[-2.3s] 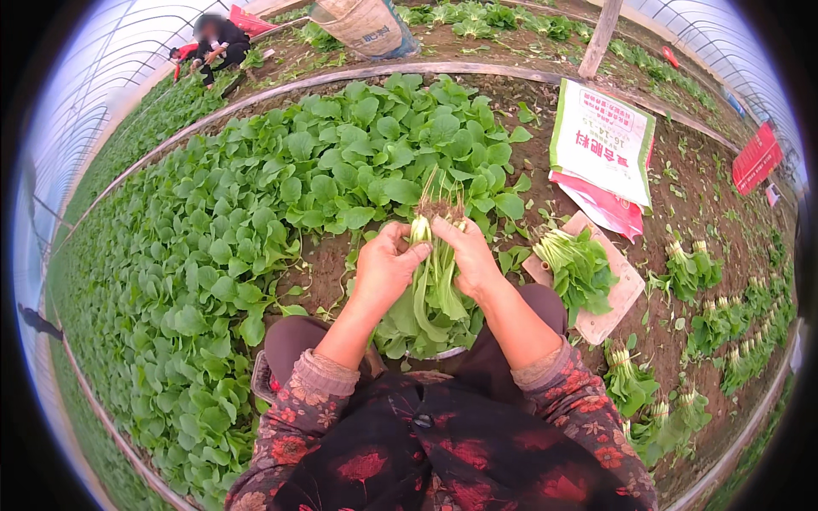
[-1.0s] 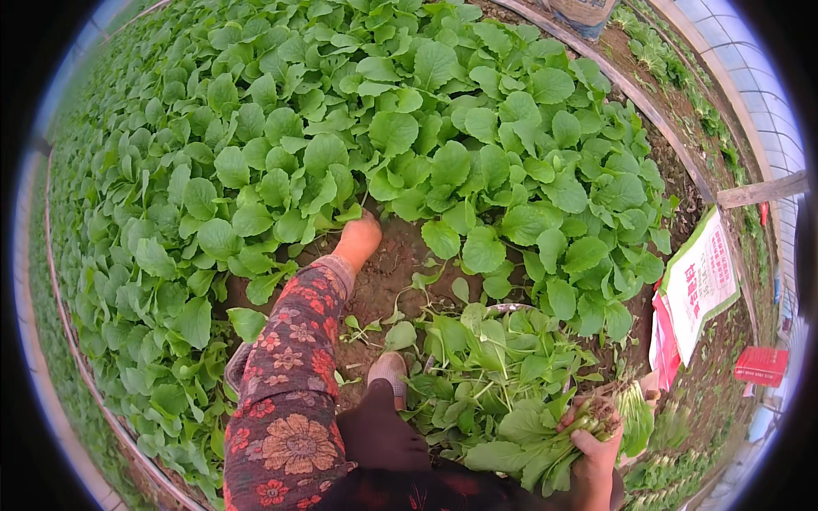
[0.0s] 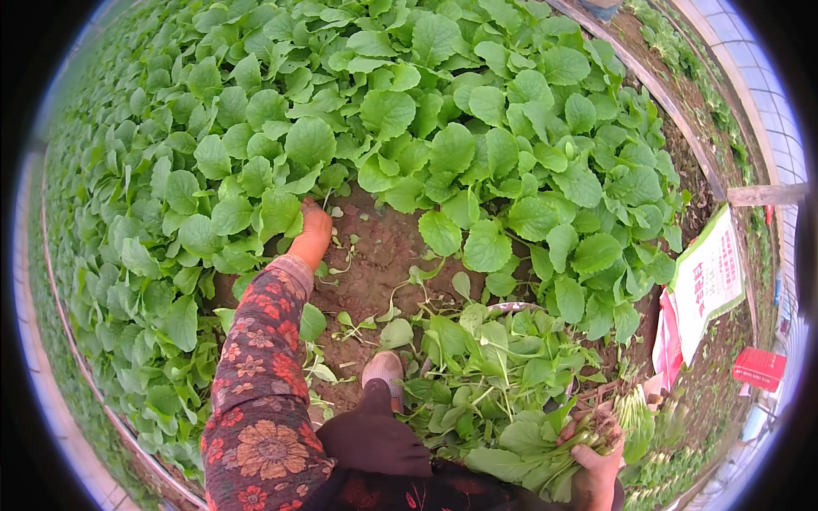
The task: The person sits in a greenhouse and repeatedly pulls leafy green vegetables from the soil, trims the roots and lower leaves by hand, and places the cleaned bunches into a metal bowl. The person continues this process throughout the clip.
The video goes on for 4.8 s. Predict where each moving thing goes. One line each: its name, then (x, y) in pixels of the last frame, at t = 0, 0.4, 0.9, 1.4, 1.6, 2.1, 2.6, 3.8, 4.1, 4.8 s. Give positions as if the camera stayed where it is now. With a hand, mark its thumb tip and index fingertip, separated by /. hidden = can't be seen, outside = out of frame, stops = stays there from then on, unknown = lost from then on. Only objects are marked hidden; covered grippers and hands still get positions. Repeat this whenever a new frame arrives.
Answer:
bunch of leafy greens: (547, 450) (546, 452) (549, 488) outside outside outside outside (572, 504) (569, 506) (545, 497)
small handful of leafy greens: hidden (286, 218) (406, 275) (615, 480) (616, 482) (607, 500) outside hidden hidden hidden
left hand: (318, 222)/(312, 218) (317, 226)/(315, 226) (428, 267)/(438, 255) (638, 478)/(650, 461) (642, 482)/(667, 446) (537, 411)/(534, 390) outside/(634, 498) (604, 484)/(611, 471) (599, 487)/(608, 475) (428, 396)/(442, 365)
right hand: (573, 449)/(585, 415) (573, 451)/(582, 417) (573, 487)/(587, 452) outside/(573, 498) outside/(572, 501) outside/(589, 506) outside (615, 492)/(631, 458) (610, 495)/(627, 458) (584, 481)/(603, 449)

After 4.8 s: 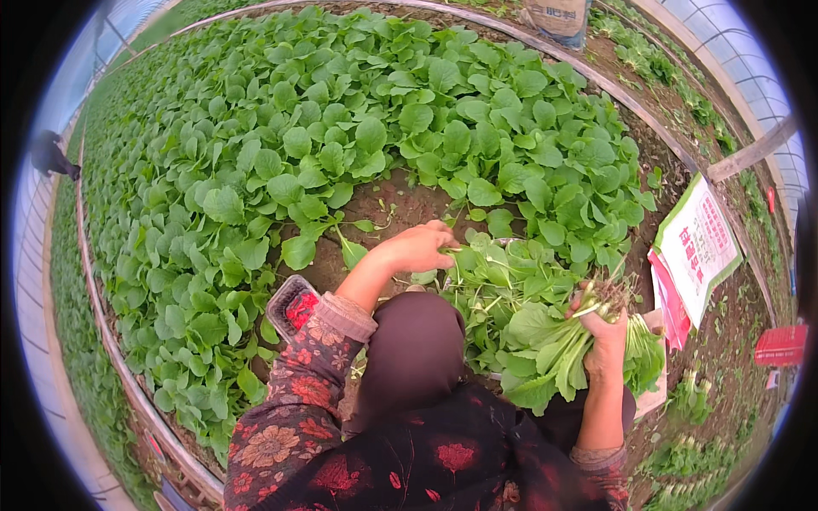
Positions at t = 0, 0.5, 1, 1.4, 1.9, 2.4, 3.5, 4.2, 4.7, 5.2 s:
bunch of leafy greens: (556, 342) (549, 325) (547, 316) (553, 329) (561, 365) (569, 386) (588, 393) (590, 359) (598, 370) (590, 373)
leafy green plant: hidden hidden (323, 238) (401, 225) (534, 260) (586, 306) (596, 329) hidden hidden hidden
left hand: (449, 258)/(457, 239) (360, 230)/(356, 226) (334, 239)/(332, 241) (422, 213)/(420, 209) (565, 245)/(565, 237) (571, 184)/(563, 192) (633, 287)/(641, 275) (609, 313)/(635, 289) (622, 331)/(638, 318) (615, 330)/(622, 320)
right hand: (581, 308)/(588, 284) (566, 305)/(574, 287) (558, 301)/(564, 281) (566, 312)/(570, 289) (575, 327)/(578, 286) (578, 360)/(582, 317) (610, 368)/(609, 314) (627, 327)/(635, 301) (615, 331)/(630, 301) (606, 335)/(622, 301)

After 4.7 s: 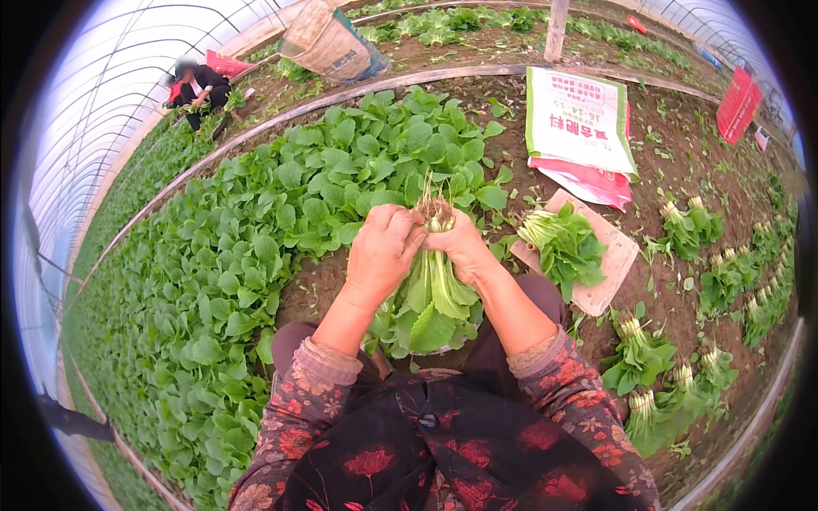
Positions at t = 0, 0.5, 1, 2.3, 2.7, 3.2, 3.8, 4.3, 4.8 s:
bunch of leafy greens: (435, 275) (439, 284) (454, 259) (589, 205) (574, 244) (573, 244) (593, 255) (590, 269) (583, 260)
pinkish bundling board with pegs: (588, 255) (588, 255) (588, 255) (588, 255) (583, 249) (579, 235) (576, 249) (588, 257) (584, 257)
left hand: (416, 234)/(415, 216) (409, 239)/(407, 228) (460, 271)/(428, 227) (515, 235)/(511, 220) (549, 279)/(548, 256) (523, 257)/(529, 238) (554, 258)/(560, 254) (547, 272)/(552, 269) (497, 247)/(497, 240)
right hand: (417, 239)/(416, 212) (416, 247)/(411, 217) (439, 223)/(439, 200) (582, 175)/(589, 151) (537, 232)/(548, 211) (534, 243)/(552, 208) (570, 241)/(576, 204) (560, 251)/(574, 218) (567, 239)/(578, 217)

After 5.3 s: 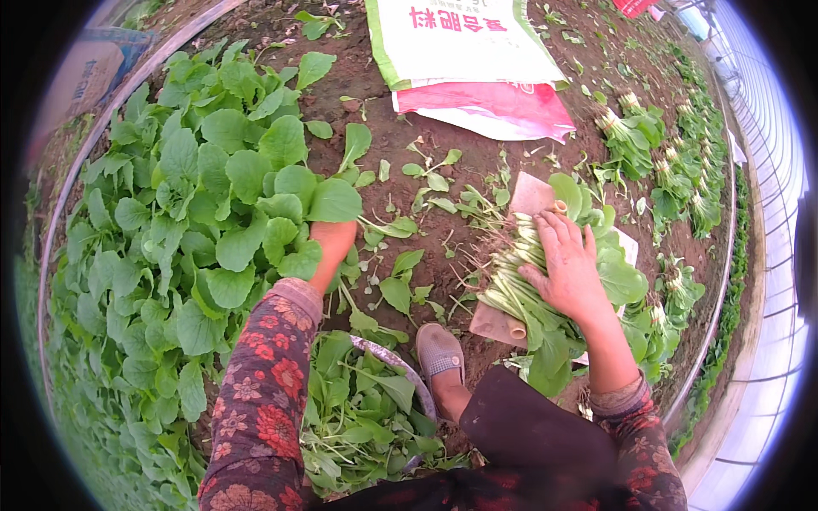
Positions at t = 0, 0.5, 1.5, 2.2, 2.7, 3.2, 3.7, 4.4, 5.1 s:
leafy green plant: hidden (304, 234) (352, 281) outside outside outside outside outside outside
left hand: (348, 214)/(347, 208) (327, 222)/(322, 220) (361, 284)/(361, 250) unknown
right hand: (528, 267)/(544, 216) (522, 273)/(547, 216) (525, 256)/(551, 205) outside outside outside outside outside outside

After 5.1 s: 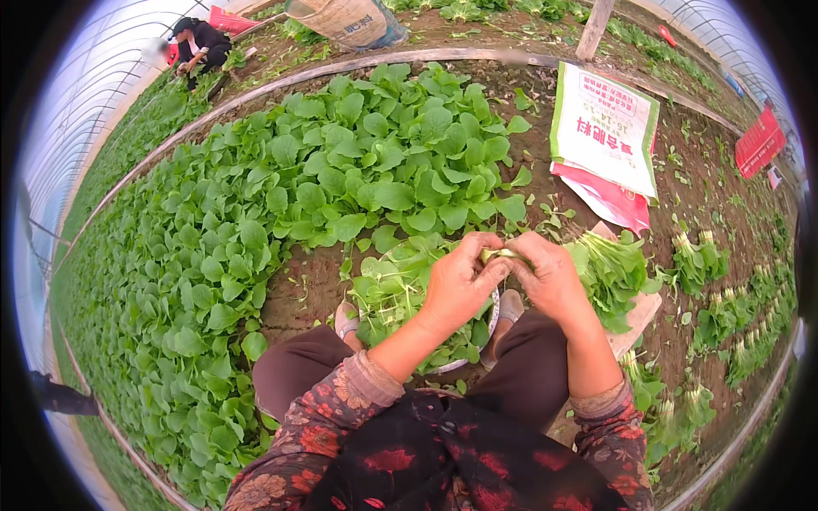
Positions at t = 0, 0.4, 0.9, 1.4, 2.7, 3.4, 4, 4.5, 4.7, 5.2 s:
leafy green plant: (501, 258) (561, 238) (573, 243) (572, 245) (571, 259) (569, 259) (547, 253) (469, 252) hidden hidden
bunch of long-stemmed greens: hidden hidden hidden hidden (415, 208) (419, 202) (417, 222) (404, 274) (405, 290) (411, 279)
left hand: (504, 263)/(496, 244) (489, 273)/(491, 267) (486, 224)/(485, 221) (464, 223)/(463, 219) (440, 219)/(438, 215) (449, 212)/(446, 213) (435, 201)/(436, 183) (401, 230)/(402, 208) (401, 241)/(397, 216) (384, 235)/(363, 198)
right hand: (511, 263)/(509, 248) (553, 244)/(552, 239) (563, 241)/(563, 247) (559, 243)/(561, 247) (557, 266)/(556, 251) (557, 266)/(556, 249) (534, 242)/(532, 235) (450, 271)/(446, 242) (413, 311)/(409, 260) (430, 301)/(419, 273)

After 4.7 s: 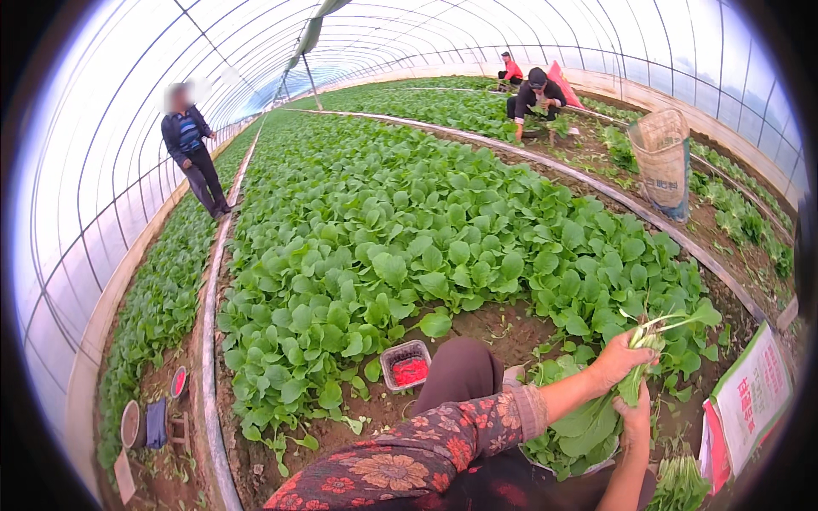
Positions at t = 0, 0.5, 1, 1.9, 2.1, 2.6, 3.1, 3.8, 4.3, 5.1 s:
bunch of long-stemmed greens: (620, 383) (628, 380) (641, 384) (637, 390) (645, 396) (627, 397) (609, 386) (618, 395) (615, 398) (620, 394)
left hand: (651, 353)/(657, 339) (651, 341)/(654, 314) (608, 339)/(604, 329) (652, 311)/(648, 305) (590, 349)/(596, 340) (643, 383)/(647, 370) (621, 363)/(631, 354) (628, 387)/(634, 373) (626, 387)/(628, 374) (627, 355)/(624, 351)
right hand: (612, 399)/(630, 371) (617, 405)/(626, 384) (636, 403)/(644, 389) (636, 405)/(647, 392) (638, 402)/(651, 388) (621, 407)/(637, 385) (648, 386)/(651, 377) (648, 384)/(653, 367) (648, 376)/(653, 366) (669, 368)/(666, 366)

